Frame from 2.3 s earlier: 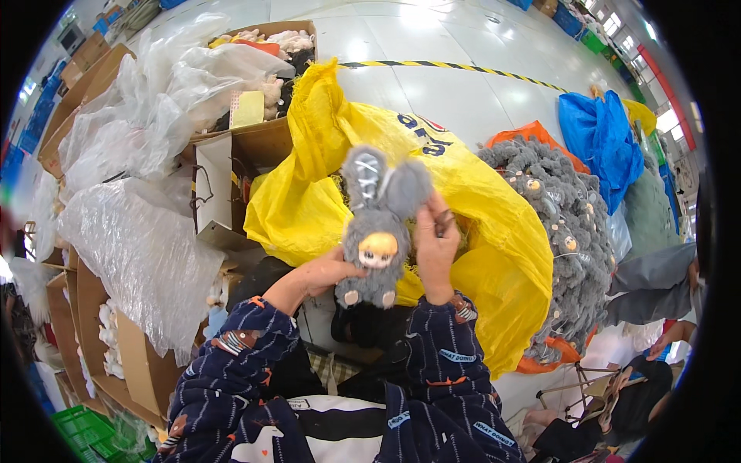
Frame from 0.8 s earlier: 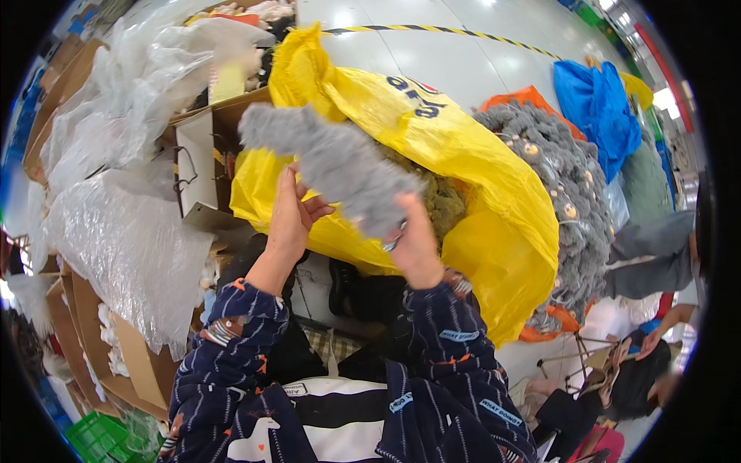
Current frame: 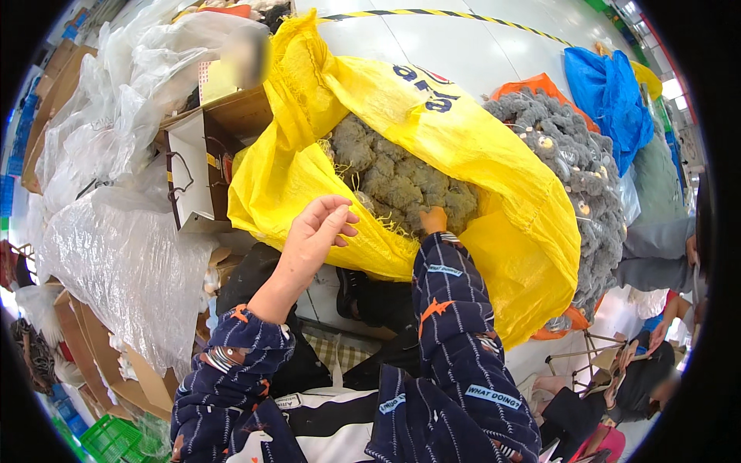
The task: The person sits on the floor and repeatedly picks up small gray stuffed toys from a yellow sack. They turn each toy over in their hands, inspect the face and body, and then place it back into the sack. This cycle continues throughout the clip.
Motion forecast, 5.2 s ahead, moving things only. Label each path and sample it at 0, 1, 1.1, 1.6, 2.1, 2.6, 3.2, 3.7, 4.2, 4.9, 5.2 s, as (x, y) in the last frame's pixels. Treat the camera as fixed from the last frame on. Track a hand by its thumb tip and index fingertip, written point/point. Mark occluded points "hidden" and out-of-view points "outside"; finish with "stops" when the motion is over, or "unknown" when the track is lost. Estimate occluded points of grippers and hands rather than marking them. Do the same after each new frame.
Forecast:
gray plush bunny doll: hidden (384, 222) (385, 221) (384, 238) (392, 236) (398, 218) (395, 246) (355, 198) (352, 177) (318, 175) (315, 168)
small metal scissors: hidden (480, 206) (456, 218) (476, 215) (495, 212) (512, 210) (475, 217) (441, 223) (421, 214) (408, 225) (401, 229)
left hand: (343, 210)/(350, 205) (400, 272)/(392, 202) (399, 274)/(388, 203) (375, 234)/(383, 213) (380, 246)/(382, 214) (391, 271)/(383, 210) (389, 284)/(393, 242) (365, 233)/(366, 203) (363, 226)/(359, 202) (342, 209)/(342, 193) (338, 203)/(339, 187)
right hand: (417, 211)/(427, 213) (444, 215)/(438, 185) (420, 226)/(421, 190) (397, 212)/(397, 207) (428, 196)/(417, 200) (479, 183)/(479, 172) (406, 211)/(413, 200) (406, 213)/(419, 197) (394, 210)/(388, 208) (371, 239)/(370, 216) (380, 219)/(376, 222)

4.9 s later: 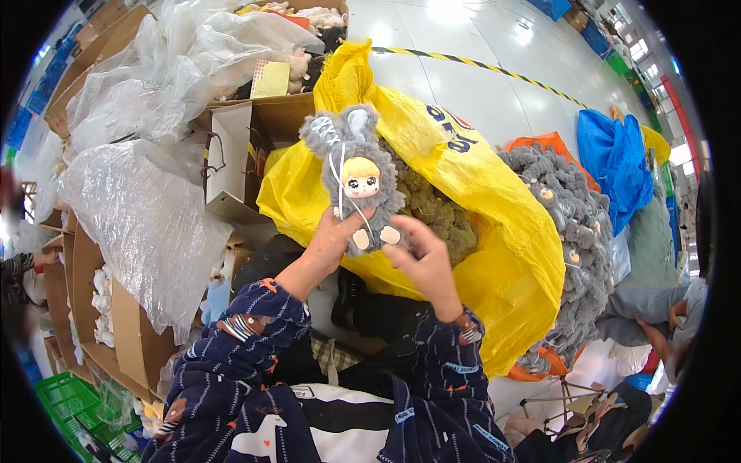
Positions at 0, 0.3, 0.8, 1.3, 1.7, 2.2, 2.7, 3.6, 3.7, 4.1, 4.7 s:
gray plush bunny doll: (357, 181) (358, 173) (320, 174) (363, 190) (619, 213) hidden hidden hidden hidden hidden hidden
gray plush bunny doll: hidden hidden hidden hidden hidden hidden (387, 207) (401, 218) (390, 204) (383, 201) (370, 178)
small metal scissors: (425, 235) (420, 238) (407, 246) hidden hidden hidden hidden (453, 229) (450, 232) (440, 245) (416, 259)
left hand: (372, 213)/(372, 201) (371, 206)/(372, 195) (323, 177)/(331, 167) (325, 177)/(348, 177) (362, 201)/(365, 192) (361, 204)/(365, 196) (369, 216)/(373, 207) (407, 255)/(412, 222) (401, 236)/(405, 210) (384, 213)/(390, 194) (361, 191)/(367, 175)
right hand: (393, 241)/(395, 223) (403, 226)/(400, 228) (375, 245)/(385, 227) (413, 227)/(407, 210) (448, 203)/(444, 193) (346, 253)/(340, 253) (388, 211)/(391, 205) (429, 221)/(438, 208) (416, 239)/(427, 222) (432, 230)/(418, 232) (396, 251)/(399, 243)

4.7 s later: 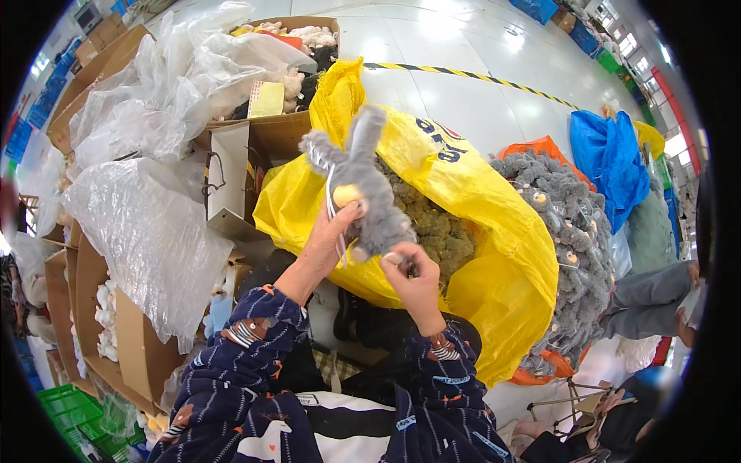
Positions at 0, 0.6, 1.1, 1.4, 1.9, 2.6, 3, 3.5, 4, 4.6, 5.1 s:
gray plush bunny doll: (361, 192) (349, 206) (622, 211) hidden hidden hidden hidden hidden hidden hidden hidden
gray plush bunny doll: hidden hidden hidden hidden hidden (370, 212) (393, 233) (400, 251) (421, 248) (384, 205) (384, 212)
small metal scissors: (409, 267) (479, 265) (532, 261) hidden hidden hidden (450, 244) (444, 254) hidden hidden (435, 254)
left hand: (353, 205)/(359, 189) (338, 198)/(352, 191) (351, 203)/(356, 199) (363, 217)/(368, 215) (360, 230)/(367, 229) (362, 225)/(381, 214) (395, 276)/(403, 236) (400, 265)/(400, 240) (397, 296)/(405, 253) (381, 244)/(383, 230) (383, 239)/(382, 223)
right hand: (389, 260)/(391, 252) (370, 266)/(390, 235) (532, 246)/(523, 223) (405, 223)/(410, 218) (375, 232)/(382, 232) (403, 265)/(406, 243) (427, 239)/(428, 223) (421, 237)/(424, 231) (446, 231)/(444, 226) (399, 255)/(405, 243) (425, 242)/(414, 235)

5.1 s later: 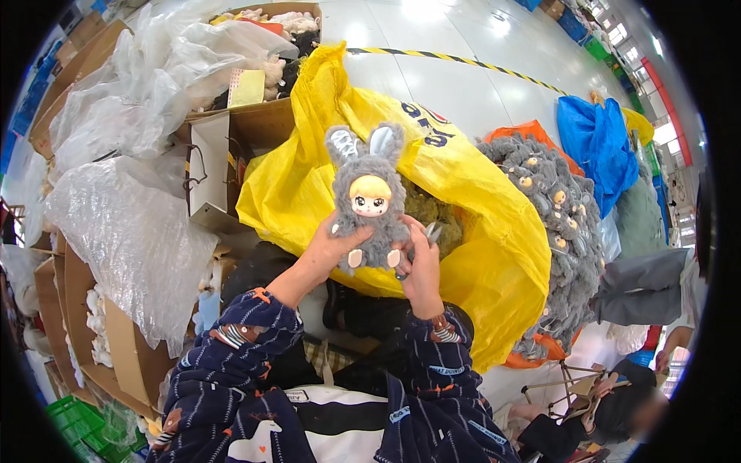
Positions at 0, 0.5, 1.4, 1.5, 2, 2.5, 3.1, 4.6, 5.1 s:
gray plush bunny doll: (369, 199) (346, 178) (391, 202) (579, 179) hidden hidden hidden hidden hidden
gray plush bunny doll: hidden hidden hidden hidden hidden hidden (394, 190) (378, 200) (361, 189)
small metal scissors: (424, 241) (457, 250) (511, 265) (518, 267) hidden hidden (429, 217) (454, 228) (430, 237)
left hand: (370, 228)/(368, 211) (336, 194)/(341, 184) (330, 201)/(347, 205) (342, 203)/(350, 201) (344, 210)/(348, 207) (352, 233)/(358, 232) (361, 208)/(388, 223) (379, 239)/(380, 220) (367, 222)/(366, 206)
right hand: (414, 229)/(402, 222) (372, 254)/(370, 246) (436, 229)/(438, 219) (538, 243)/(534, 228) (392, 199)/(396, 192) (358, 189)/(358, 184) (413, 211)/(414, 208) (427, 215)/(436, 206) (409, 228)/(402, 223)

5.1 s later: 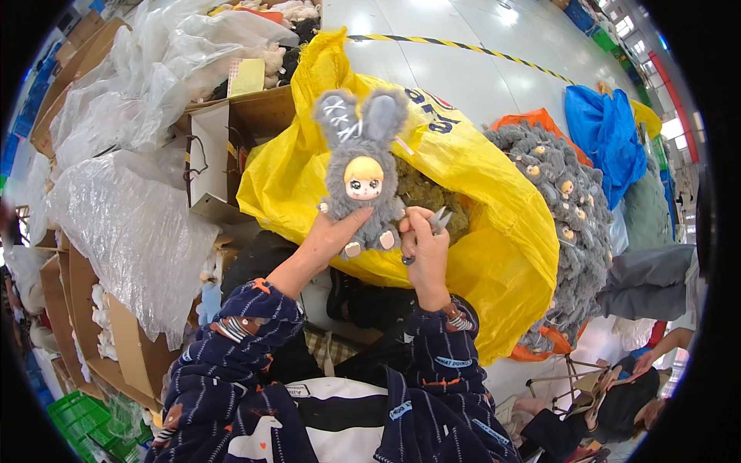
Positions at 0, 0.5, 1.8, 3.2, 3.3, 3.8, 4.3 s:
gray plush bunny doll: (362, 176) (334, 169) hidden hidden hidden hidden hidden
gray plush bunny doll: hidden hidden hidden (390, 195) (386, 195) (395, 209) (401, 222)
small metal scissors: (434, 226) hidden hidden (432, 195) (442, 205) (443, 213) (454, 213)
left hand: (368, 211)/(367, 194) (325, 178)/(344, 171) (354, 203)/(360, 204) (363, 224)/(358, 199) (365, 227)/(360, 189) (374, 211)/(375, 192) (381, 208)/(394, 203)
right hand: (412, 216)/(405, 211) (374, 242)/(372, 233) (422, 227)/(427, 231) (419, 192)/(423, 193) (427, 198)/(429, 193) (436, 207)/(419, 189) (426, 206)/(424, 195)

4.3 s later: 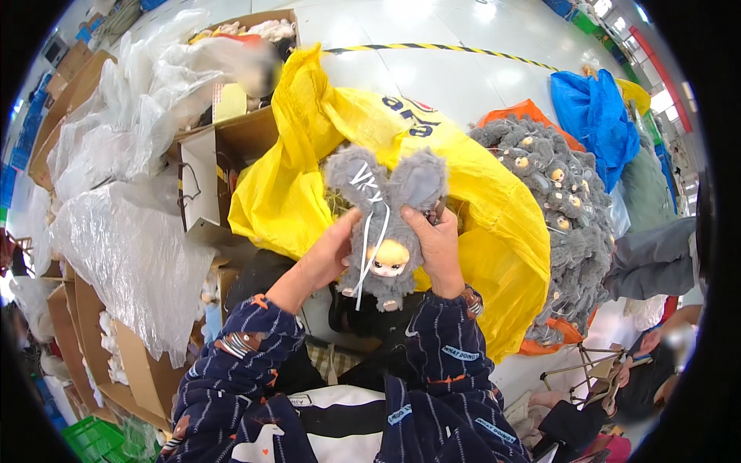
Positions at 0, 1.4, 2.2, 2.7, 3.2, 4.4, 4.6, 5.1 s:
gray plush bunny doll: (383, 229) (338, 173) (308, 186) (644, 200) hidden hidden hidden hidden
yellow woven sack: (401, 197) (401, 197) (401, 197) (401, 197) (417, 226) (394, 222) (387, 226) (381, 239)
left hand: (361, 217)/(376, 211) (345, 218)/(348, 197) (297, 197)/(317, 194) (339, 212)/(345, 204) (375, 256)/(384, 239) (284, 236)/(267, 227) (270, 232)/(257, 216) (275, 238)/(260, 242)
right hand: (406, 211)/(403, 200) (365, 243)/(365, 235) (340, 243)/(351, 215) (472, 207)/(466, 184) (394, 206)/(402, 188) (389, 280)/(396, 268) (393, 291)/(402, 273) (391, 290)/(398, 282)

